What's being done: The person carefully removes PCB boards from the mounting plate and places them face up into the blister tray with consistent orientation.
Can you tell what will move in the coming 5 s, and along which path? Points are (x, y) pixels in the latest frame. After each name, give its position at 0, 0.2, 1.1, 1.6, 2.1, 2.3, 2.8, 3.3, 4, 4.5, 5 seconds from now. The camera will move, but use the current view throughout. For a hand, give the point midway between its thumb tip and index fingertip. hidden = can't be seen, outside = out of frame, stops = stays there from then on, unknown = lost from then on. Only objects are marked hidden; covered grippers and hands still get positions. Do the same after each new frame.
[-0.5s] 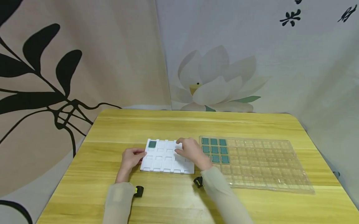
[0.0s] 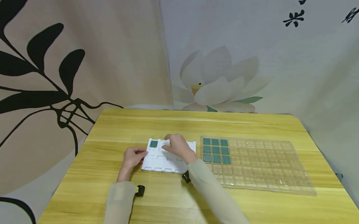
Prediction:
small green PCB board: (154, 144) (154, 144) (153, 144) (153, 143) (158, 144) (163, 144) (175, 146) (189, 149) (208, 155) (216, 161) hidden
right hand: (160, 143) (157, 143) (152, 146) (152, 146) (157, 146) (161, 147) (172, 147) (186, 150) (204, 155) (213, 162) unknown

